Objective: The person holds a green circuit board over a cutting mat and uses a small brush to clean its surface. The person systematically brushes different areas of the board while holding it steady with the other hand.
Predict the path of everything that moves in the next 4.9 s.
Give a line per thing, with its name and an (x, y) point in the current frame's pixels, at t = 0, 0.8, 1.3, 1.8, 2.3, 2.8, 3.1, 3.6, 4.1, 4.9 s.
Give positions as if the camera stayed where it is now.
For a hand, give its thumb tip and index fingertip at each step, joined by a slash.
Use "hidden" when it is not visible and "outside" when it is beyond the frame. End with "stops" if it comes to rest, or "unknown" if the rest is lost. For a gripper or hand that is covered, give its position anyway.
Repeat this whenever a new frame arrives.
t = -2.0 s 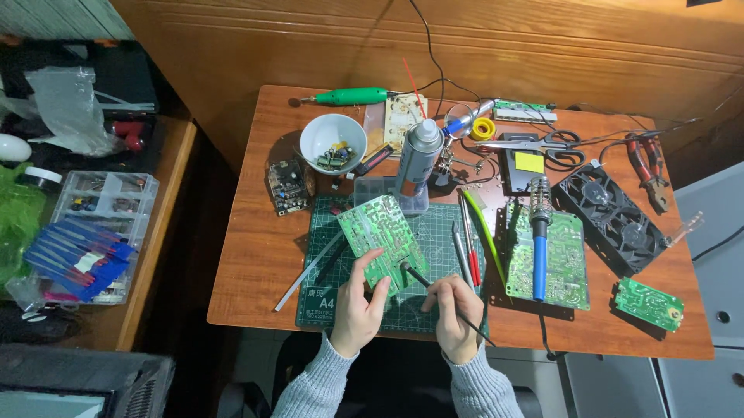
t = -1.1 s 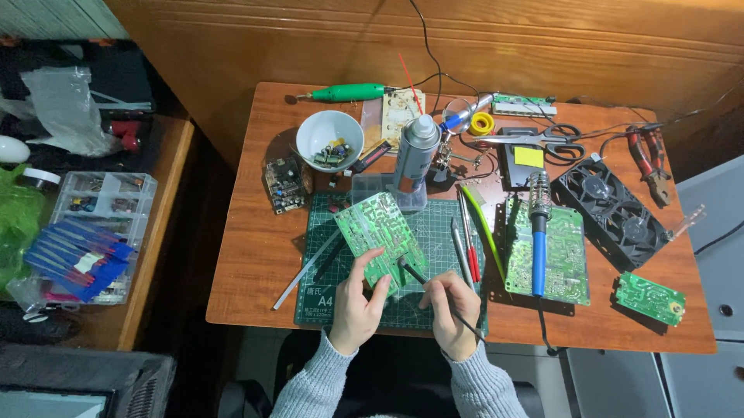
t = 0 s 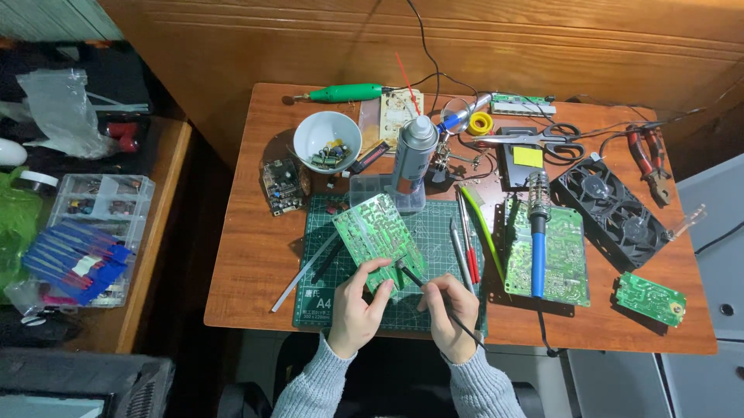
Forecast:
green circuit board: (379, 242) (379, 242) (379, 241) (379, 242) (379, 242) (380, 244) (381, 244) (383, 250) stops
small black brush: (443, 307) (443, 307) (443, 307) (442, 309) (445, 309) (449, 310) (447, 312) (456, 312) (461, 312) (447, 312)
right hand: (431, 282)/(422, 293) (430, 283)/(421, 294) (429, 283)/(421, 295) (425, 285)/(419, 293) (428, 283)/(422, 293) (439, 282)/(424, 293) (438, 287)/(420, 300) (451, 283)/(426, 302) (456, 286)/(430, 305) (455, 299)/(422, 301)

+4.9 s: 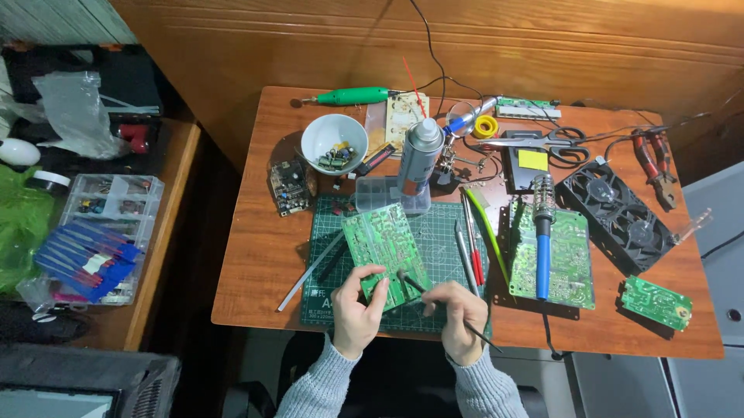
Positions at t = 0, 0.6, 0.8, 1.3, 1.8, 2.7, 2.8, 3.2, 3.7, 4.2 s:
small black brush: (451, 312) (457, 314) (470, 324) (455, 309) (464, 322) (447, 305) (461, 313) (464, 314) (462, 309) (448, 303)
left hand: (385, 280)/(383, 271) (383, 278)/(381, 269) (384, 279)/(382, 269) (378, 275)/(368, 255) (390, 279)/(380, 255) (399, 282)/(394, 266) (399, 281)/(394, 266) (398, 280)/(396, 267) stops
right hand: (460, 300)/(426, 302) (468, 301)/(433, 300) (492, 313)/(443, 318) (458, 295)/(431, 289) (451, 290)/(441, 316) (436, 282)/(424, 286) (448, 282)/(440, 306) (451, 283)/(443, 307) (455, 286)/(440, 294) (434, 286)/(428, 284)

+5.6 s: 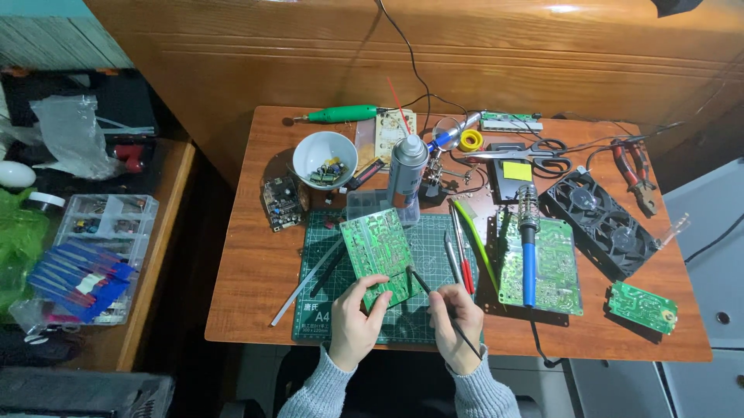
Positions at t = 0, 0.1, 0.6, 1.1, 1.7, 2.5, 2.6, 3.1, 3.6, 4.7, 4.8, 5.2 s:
small black brush: (445, 313) (445, 313) (458, 327) (454, 318) (461, 327) (457, 326) (458, 328) (458, 328) (462, 318) (458, 323) stops
right hand: (435, 293)/(435, 304) (433, 294)/(434, 306) (463, 301)/(442, 328) (457, 302)/(433, 314) (470, 311)/(440, 327) (467, 310)/(437, 325) (470, 311)/(439, 328) (466, 308)/(437, 328) (468, 305)/(439, 318) (453, 299)/(430, 317) stops

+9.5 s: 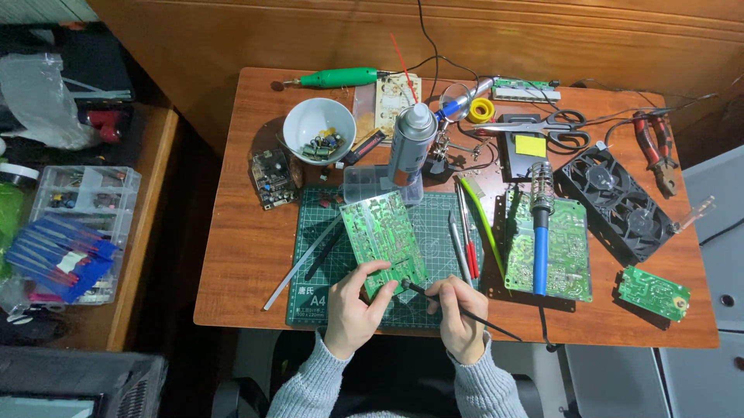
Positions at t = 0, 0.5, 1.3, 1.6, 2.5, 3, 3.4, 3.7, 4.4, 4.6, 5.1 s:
left hand: (393, 281)/(389, 268) (394, 281)/(390, 267) (394, 281)/(390, 268) (394, 282)/(389, 268) (393, 280)/(389, 267) (393, 279)/(388, 261) (394, 279)/(383, 256) stops

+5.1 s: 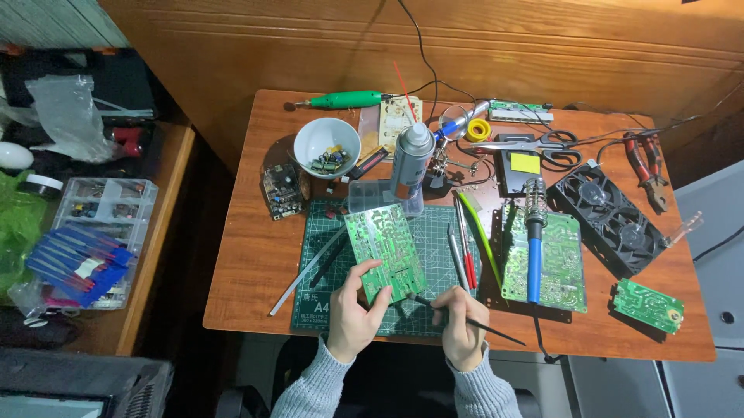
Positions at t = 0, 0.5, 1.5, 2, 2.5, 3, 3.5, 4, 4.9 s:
small black brush: (467, 319) (453, 323) (451, 320) (460, 314) (458, 315) (459, 314) (459, 316) (459, 317) (466, 320)
left hand: (388, 287)/(380, 263) (384, 283)/(372, 261) (385, 281)/(372, 259) (384, 281)/(372, 260) (385, 282)/(373, 260) (389, 284)/(379, 265) (389, 282)/(381, 267) (390, 279)/(383, 265) (381, 277)/(366, 253)
right hand: (459, 292)/(433, 308) (434, 295)/(418, 310) (434, 295)/(421, 307) (450, 286)/(431, 300) (447, 285)/(429, 301) (450, 286)/(430, 299) (446, 287)/(428, 302) (442, 288)/(428, 306) (454, 290)/(434, 311)

